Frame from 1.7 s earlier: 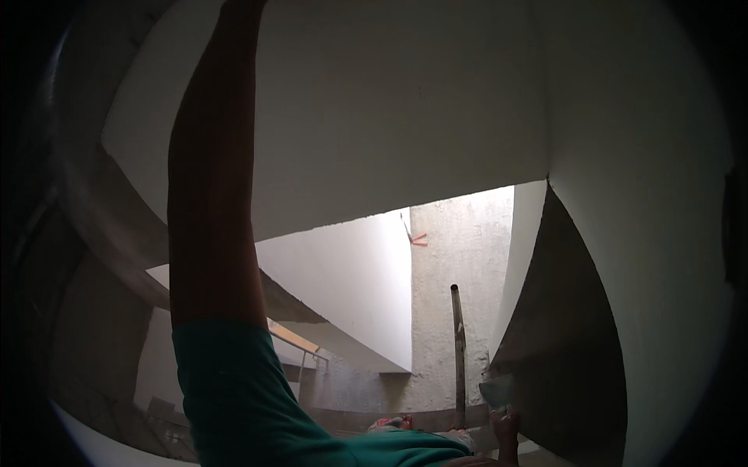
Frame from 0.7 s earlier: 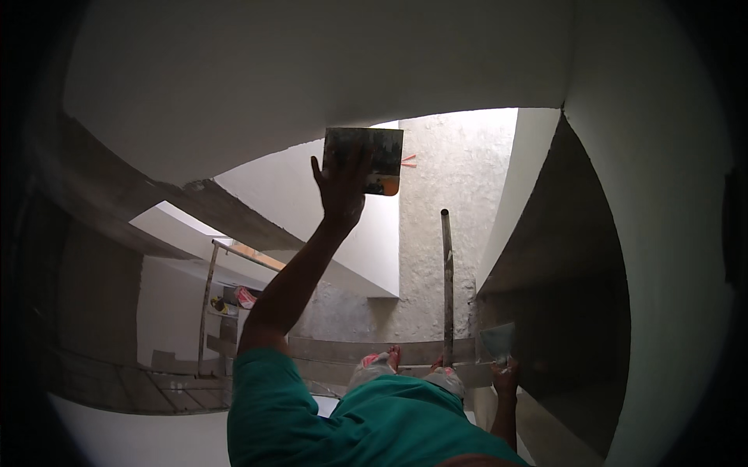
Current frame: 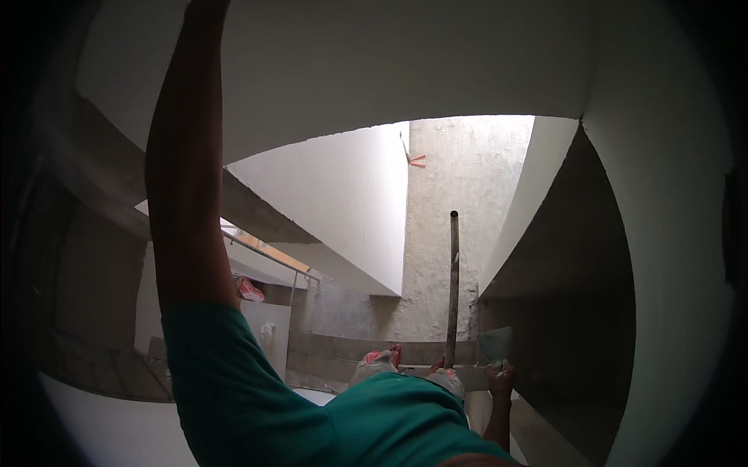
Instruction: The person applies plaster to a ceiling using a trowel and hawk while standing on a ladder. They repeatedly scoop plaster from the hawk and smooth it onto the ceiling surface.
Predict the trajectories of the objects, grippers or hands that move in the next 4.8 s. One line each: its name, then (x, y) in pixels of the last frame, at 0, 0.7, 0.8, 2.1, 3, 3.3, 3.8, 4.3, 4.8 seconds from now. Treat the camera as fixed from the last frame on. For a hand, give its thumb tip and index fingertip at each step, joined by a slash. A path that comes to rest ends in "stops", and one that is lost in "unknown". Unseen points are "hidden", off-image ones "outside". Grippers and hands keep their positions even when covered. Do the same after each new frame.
wide rectangular scraper with orange grip: (341, 110) (361, 173) (364, 180) (427, 303) (454, 342) (458, 348) (465, 350) (476, 350) (473, 352)
metal putty knife: (496, 348) (501, 337) (498, 328) (469, 280) (502, 328) (507, 341) (514, 340) (524, 339) (521, 339)
left hand: outside (355, 194)/(356, 164) (369, 211)/(364, 188) (408, 313)/(420, 304) (322, 99)/(307, 55) (328, 72)/(312, 28) (326, 73)/(315, 29) (345, 80)/(332, 59) (341, 72)/(319, 33)
right hand: (487, 368)/(496, 368) (493, 360)/(504, 352) (489, 355)/(502, 345) (461, 314)/(471, 306) (476, 345)/(499, 339) (484, 353)/(493, 355) (489, 352)/(499, 353) (498, 357)/(508, 356) (490, 356)/(506, 354)

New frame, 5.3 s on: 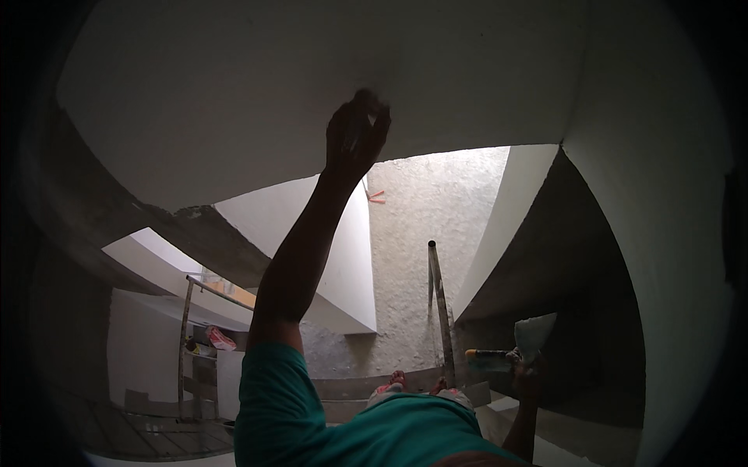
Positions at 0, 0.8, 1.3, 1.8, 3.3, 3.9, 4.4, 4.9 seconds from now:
wide rectangular scraper with orange grip: (490, 361) (470, 351) (421, 361) (336, 77) (347, 109) (360, 17) (358, 7) outside
metal putty knife: (533, 339) (512, 322) (434, 330) (487, 322) (526, 335) (522, 332) (522, 340) (523, 339)
left hand: (385, 119)/(376, 108) (362, 386)/(368, 384) (421, 374)/(433, 359) (316, 93)/(345, 54) (339, 134)/(351, 97) (337, 44)/outside unknown
right hand: (514, 358)/(522, 355) (500, 347)/(512, 340) (433, 354)/(438, 352) (472, 344)/(484, 345) (516, 357)/(520, 356) (512, 356)/(519, 353) (512, 362)/(516, 362) (515, 360)/(518, 361)

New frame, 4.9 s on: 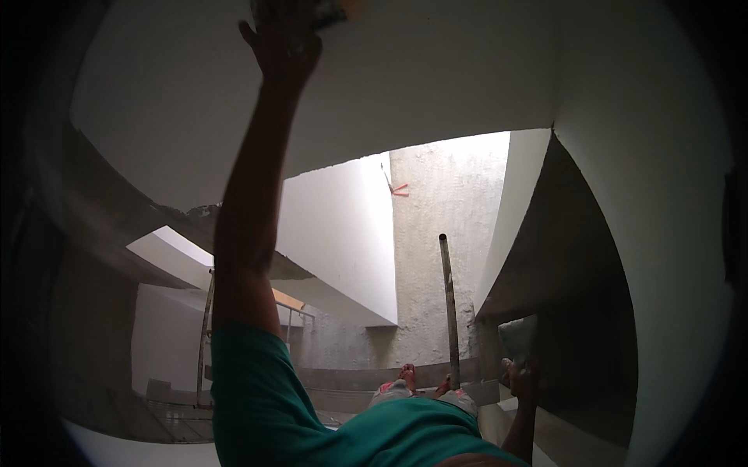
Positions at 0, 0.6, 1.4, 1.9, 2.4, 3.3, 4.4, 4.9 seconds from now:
wide rectangular scraper with orange grip: (306, 8) (378, 190) (376, 115) (374, 53) (389, 191) hidden (212, 22) (272, 90)
metal putty knife: (518, 341) (528, 346) (517, 347) (523, 346) (531, 351) (496, 332) (491, 326) (493, 340)
left hand: (299, 28)/outside (369, 210)/(381, 179) unknown
right hand: (507, 362)/(510, 363) (516, 368)/(524, 364) (504, 369)/(510, 375) (509, 369)/(513, 370) (518, 372)/(524, 372) (485, 355)/(496, 350) (483, 353)/(491, 347) (482, 365)/(489, 363)

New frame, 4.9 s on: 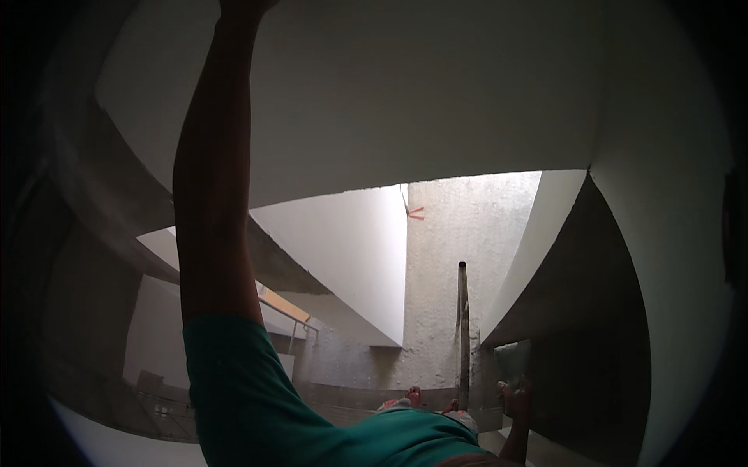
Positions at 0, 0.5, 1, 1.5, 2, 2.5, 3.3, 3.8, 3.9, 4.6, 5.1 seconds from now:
wide rectangular scraper with orange grip: (329, 104) (364, 166) (355, 69) (375, 102) (390, 130) (407, 272) (365, 353) (378, 326) (377, 324) outside outside
metal putty knife: (513, 363) (518, 365) (520, 364) (524, 372) (528, 373) (532, 369) (466, 320) (414, 298) (423, 299) (470, 350) (488, 350)
left hand: outside (359, 188)/(366, 155) (343, 95)/(354, 45) outside (382, 158)/(396, 115) (395, 294)/(400, 274) (356, 361)/(357, 365) (366, 340)/(373, 328) (363, 341)/(372, 328) outside (261, 19)/outside
right hand: (502, 387)/(508, 385) (509, 388)/(514, 385) (511, 387)/(521, 384) (513, 394)/(518, 393) (517, 393)/(522, 391) (521, 390)/(526, 387) (463, 348)/(469, 341) (406, 317)/(410, 287) (420, 312)/(416, 282) (467, 368)/(472, 357) (481, 370)/(488, 367)

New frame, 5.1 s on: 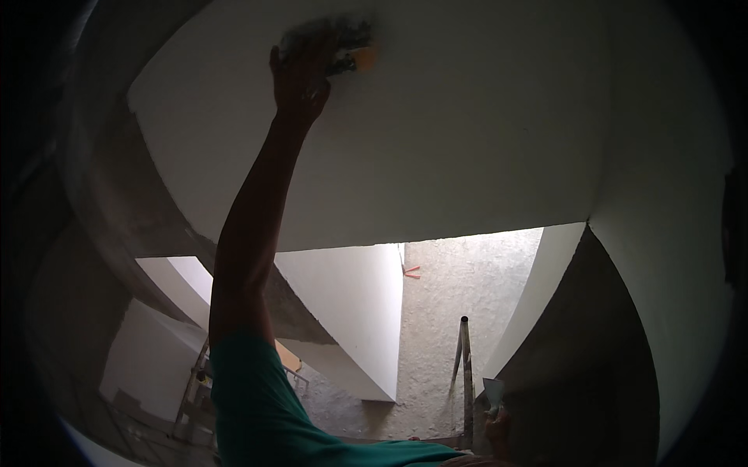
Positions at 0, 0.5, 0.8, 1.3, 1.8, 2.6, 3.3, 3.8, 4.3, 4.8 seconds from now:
wide rectangular scraper with orange grip: (330, 47) (325, 62) (323, 72) (355, 10) (354, 20) (378, 172) outside outside outside (310, 12)
metal putty knife: (493, 393) (491, 403) (495, 402) (498, 403) (499, 405) (505, 407) (507, 404) stops
left hand: (320, 69)/(329, 35) (286, 1)/outside (309, 98)/(329, 61) (331, 8)/outside (327, 23)/outside (356, 184)/(382, 151) outside outside outside (296, 38)/(312, 2)
right hand: (488, 411)/(494, 409) (483, 420)/(489, 416) (487, 421)/(499, 413) (488, 422)/(500, 414) (492, 423)/(500, 420) (494, 423)/(504, 419) (500, 420)/(511, 417) stops

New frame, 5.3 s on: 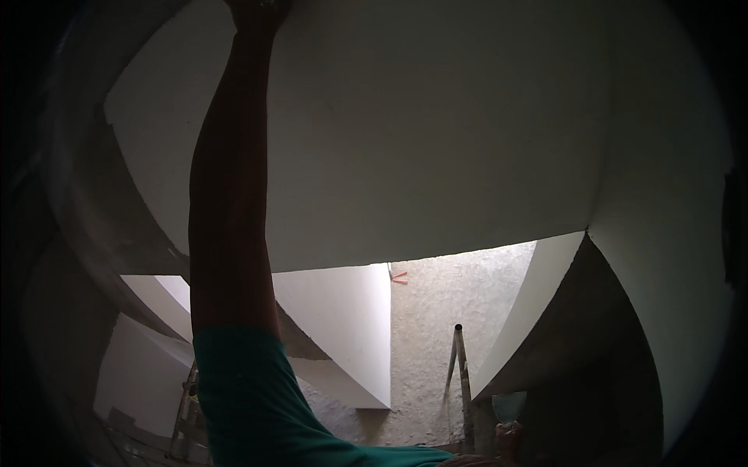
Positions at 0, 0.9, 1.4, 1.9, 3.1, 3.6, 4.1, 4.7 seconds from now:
wide rectangular scraper with orange grip: hidden hidden (340, 131) (369, 6) hidden (360, 461) outside (336, 417)
metal putty knife: (508, 410) (498, 404) (508, 409) (513, 417) (507, 415) (484, 401) (481, 427) (455, 432)
left hand: outside outside (324, 158)/(347, 118) outside (367, 452)/(364, 446) outside outside (332, 428)/(333, 421)
right hand: (500, 429)/(507, 426) (489, 423)/(500, 418) (500, 427)/(508, 426) (504, 436)/(512, 435) (502, 433)/(508, 430) (487, 418)/(496, 399) (480, 444)/(485, 428) (452, 452)/(462, 437)

